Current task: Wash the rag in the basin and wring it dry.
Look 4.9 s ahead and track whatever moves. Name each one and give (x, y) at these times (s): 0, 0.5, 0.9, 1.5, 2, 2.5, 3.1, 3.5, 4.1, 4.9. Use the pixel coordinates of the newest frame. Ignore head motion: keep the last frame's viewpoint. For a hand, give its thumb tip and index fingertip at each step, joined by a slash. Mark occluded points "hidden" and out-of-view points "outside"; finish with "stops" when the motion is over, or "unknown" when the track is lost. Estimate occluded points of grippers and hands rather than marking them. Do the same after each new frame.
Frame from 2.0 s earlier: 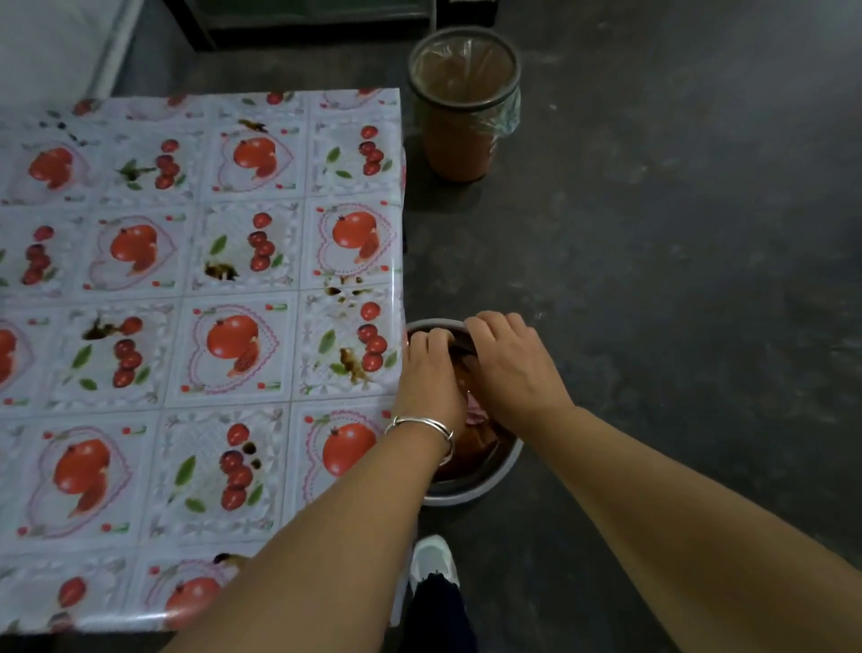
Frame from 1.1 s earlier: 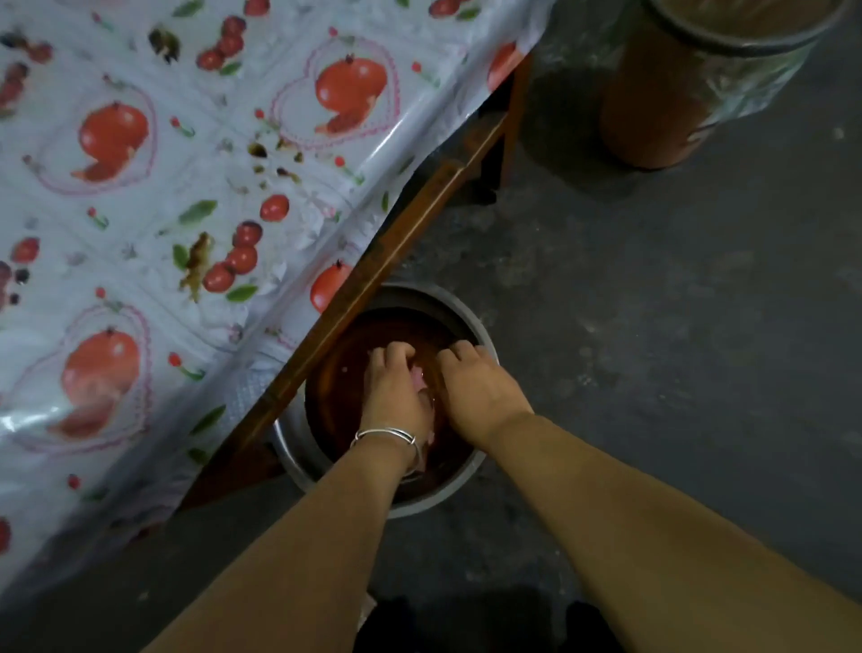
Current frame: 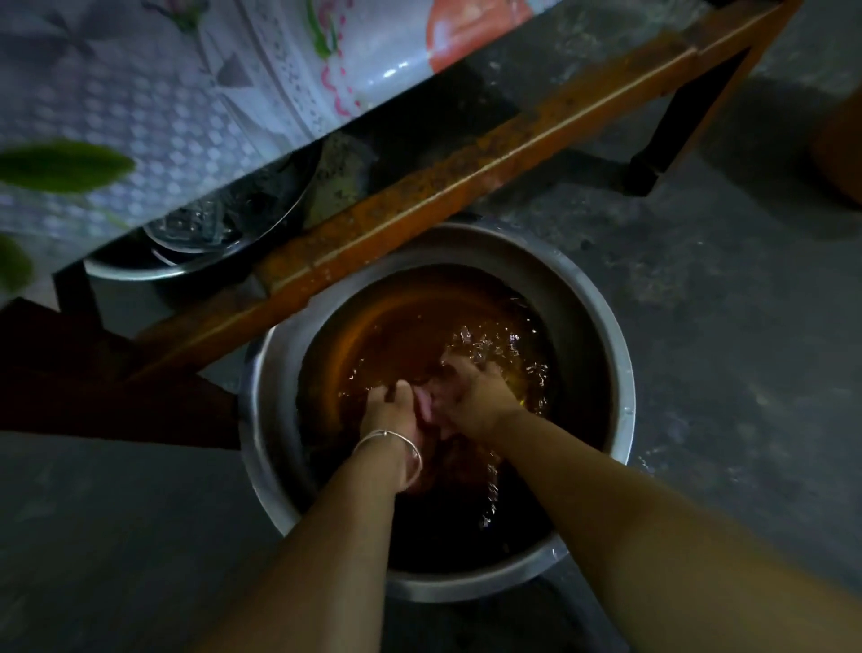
pink rag: (431, 417) (432, 427) (435, 402) (456, 411) (395, 357) (442, 391) (440, 380) (444, 401) (458, 368) (479, 357)
left hand: (407, 373)/(398, 384) (400, 366)/(427, 379) (407, 374)/(403, 382) (418, 357)/(445, 370) (384, 334)/(410, 342) (410, 363)/(418, 356) (402, 341)/(405, 346) (402, 363)/(438, 409) (428, 311)/(463, 328) (512, 349)/(517, 340)
right hand: (433, 395)/(442, 357) (408, 338)/(414, 377) (448, 369)/(462, 343) (458, 322)/(467, 343) (380, 335)/(395, 354) (440, 367)/(458, 348) (469, 339)/(475, 340) (445, 358)/(452, 342) (463, 318)/(469, 320) (455, 274)/(449, 276)

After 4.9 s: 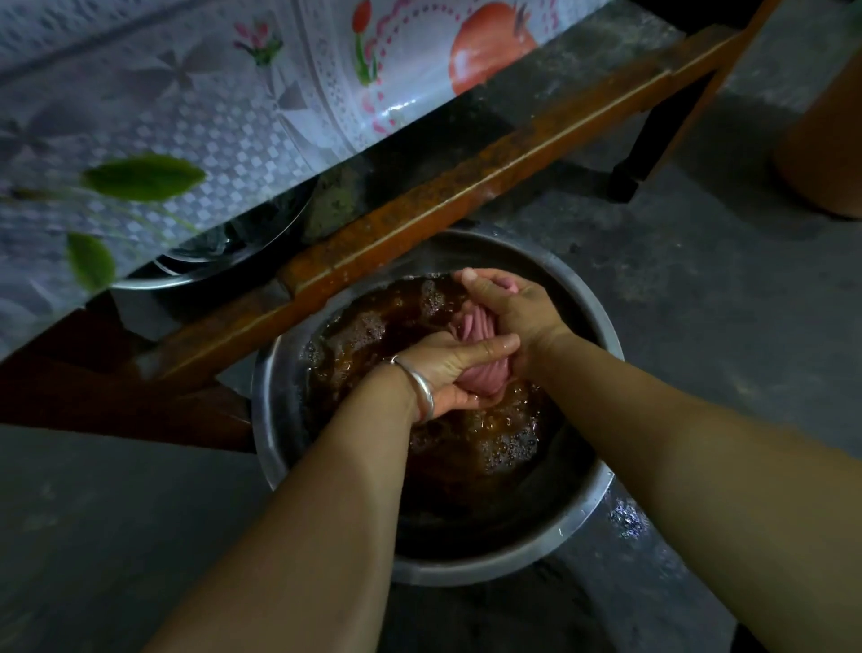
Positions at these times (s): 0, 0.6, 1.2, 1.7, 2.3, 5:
pink rag: (485, 353) (473, 371) (456, 370) (470, 375) (466, 358) (472, 342)
left hand: (517, 345)/(520, 336) (499, 381)/(491, 383) (492, 389)/(493, 387) (510, 379)/(506, 380) (474, 376)/(449, 359) (483, 349)/(449, 326)
right hand: (461, 276)/(455, 278) (439, 287)/(445, 318) (466, 290)/(454, 305) (430, 312)/(418, 314) (456, 298)/(451, 317) (485, 280)/(475, 287)

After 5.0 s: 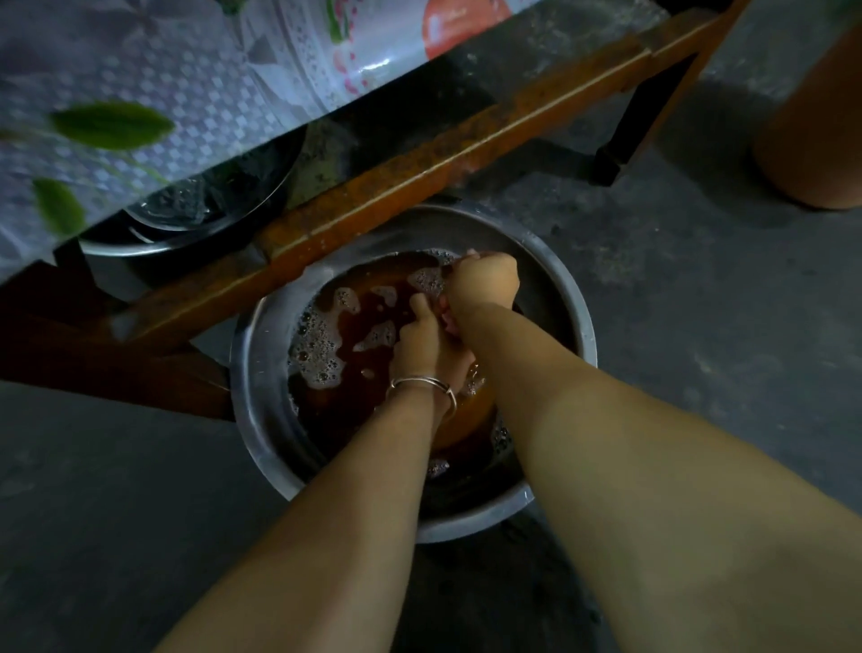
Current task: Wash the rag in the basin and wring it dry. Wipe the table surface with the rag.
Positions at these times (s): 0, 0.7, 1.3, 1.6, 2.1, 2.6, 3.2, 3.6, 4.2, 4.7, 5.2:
pink rag: (450, 315) (442, 327) (422, 347) (422, 354) (466, 291) hidden hidden hidden hidden hidden outside
left hand: (460, 322)/(428, 300) (444, 314)/(428, 307) (450, 353)/(437, 341) (452, 358)/(443, 327) (468, 285)/(452, 255) unknown
right hand: (464, 255)/(455, 262) (454, 267)/(441, 279) (426, 267)/(430, 298) (422, 273)/(417, 307) (471, 218)/(457, 237) unknown

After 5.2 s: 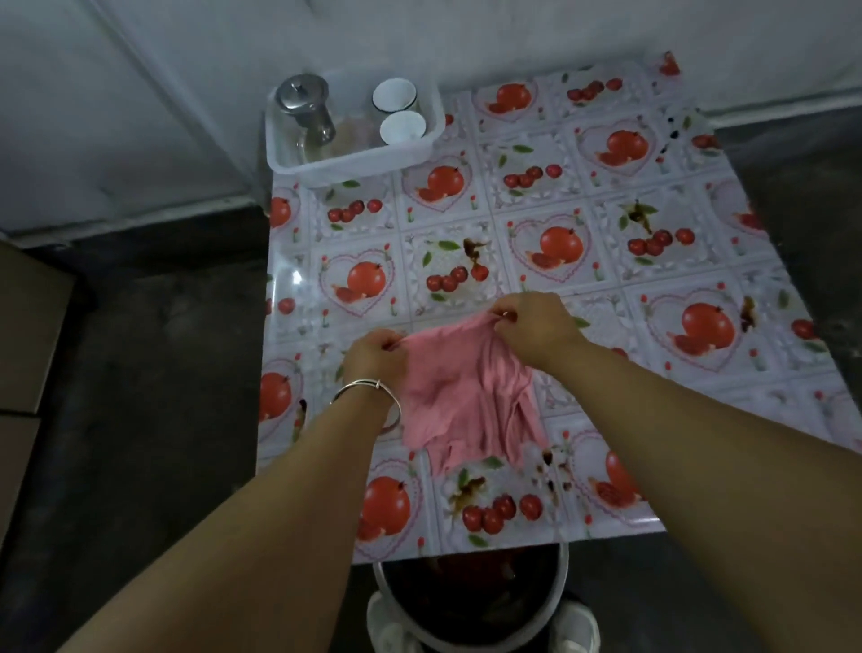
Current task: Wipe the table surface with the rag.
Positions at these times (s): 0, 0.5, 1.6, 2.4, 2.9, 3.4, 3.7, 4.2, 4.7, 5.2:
pink rag: (466, 390) (464, 423) (457, 362) (369, 350) (336, 369) (315, 389) (342, 375) (366, 387) (354, 406) (374, 421)
left hand: (401, 353)/(415, 354) (427, 429)/(443, 422) (292, 401)/(293, 381) (287, 436)/(278, 399) (277, 433)/(272, 402) (266, 435)/(269, 406) (269, 441)/(272, 409) (298, 429)/(294, 405) (292, 428)/(293, 400) (301, 425)/(293, 397)
right hand: (500, 318)/(487, 312) (506, 374)/(503, 384) (393, 353)/(436, 320) (323, 358)/(341, 315) (297, 408)/(304, 369) (279, 443)/(284, 403) (298, 395)/(311, 346) (336, 430)/(344, 389) (329, 456)/(331, 417) (332, 461)/(345, 420)

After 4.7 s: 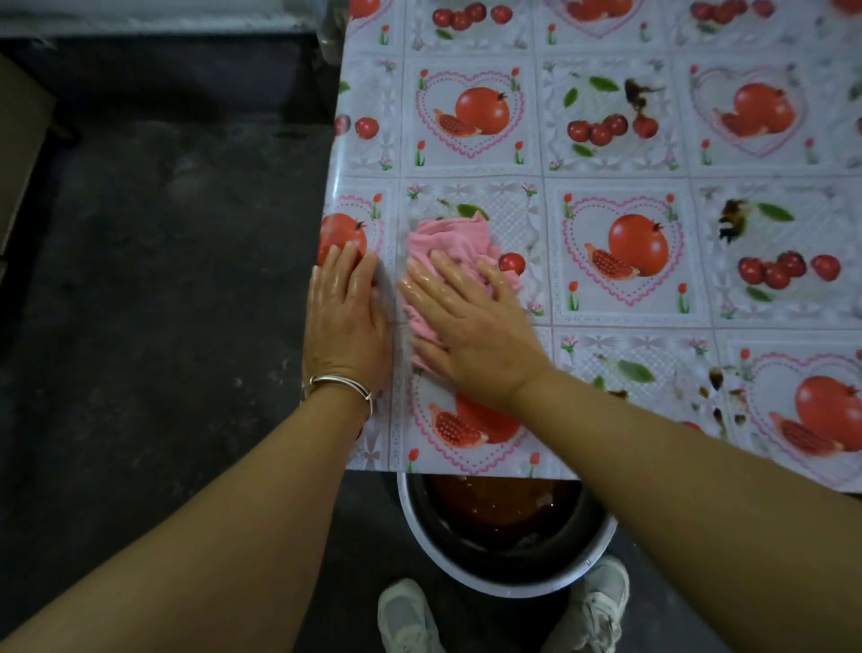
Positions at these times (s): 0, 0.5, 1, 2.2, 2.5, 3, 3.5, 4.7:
pink rag: (454, 273) (480, 298) (548, 310) (591, 289) (605, 264) (611, 232) (636, 191) (665, 58)
left hand: (372, 283)/(368, 254) (375, 287)/(367, 250) (478, 297)/(457, 272) (507, 270)/(498, 251) (521, 260)/(502, 242) (517, 259)/(500, 235) (542, 205)/(537, 182) (577, 102)/(568, 73)
right hand: (415, 332)/(415, 286) (421, 339)/(435, 293) (499, 358)/(504, 310) (553, 338)/(549, 285) (556, 306)/(558, 263) (559, 278)/(561, 235) (579, 218)/(590, 187) (604, 64)/(631, 28)

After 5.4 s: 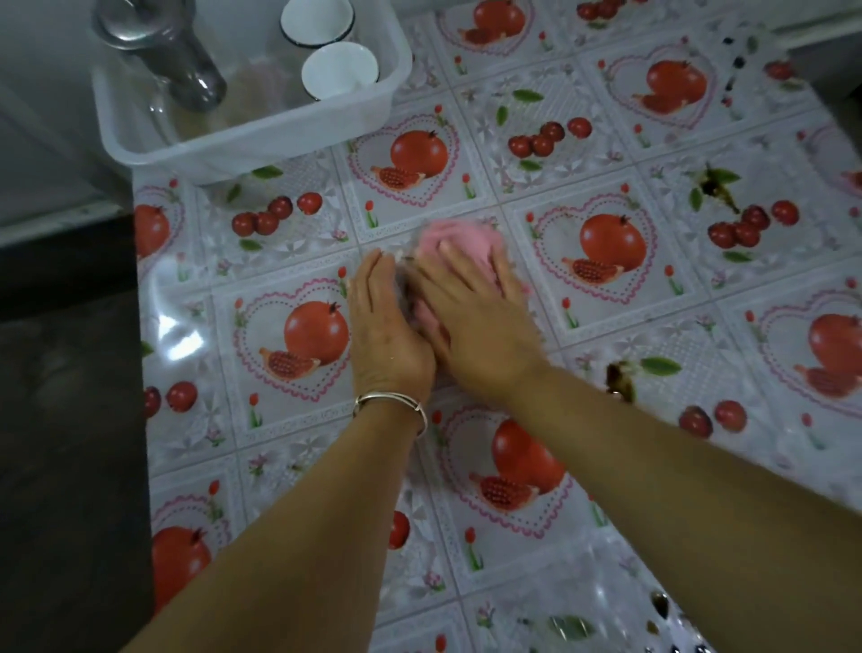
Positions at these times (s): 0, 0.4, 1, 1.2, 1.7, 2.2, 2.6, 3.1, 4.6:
pink rag: (455, 264) (521, 262) (687, 336) (592, 407) (621, 349) (634, 356) (733, 407) (631, 457) (673, 505)
left hand: (398, 306)/(380, 258) (398, 308)/(395, 258) (465, 339)/(462, 292) (496, 356)/(483, 311) (494, 354)/(483, 309) (508, 361)/(504, 311) (476, 369)/(492, 319) (531, 413)/(545, 376) (645, 431)/(707, 422)
right hand: (419, 305)/(415, 265) (456, 279)/(476, 226) (619, 359)/(634, 303) (543, 463)/(536, 402) (555, 371)/(574, 311) (563, 370)/(591, 310) (668, 413)/(694, 352) (584, 510)/(573, 416) (711, 440)/(695, 351)

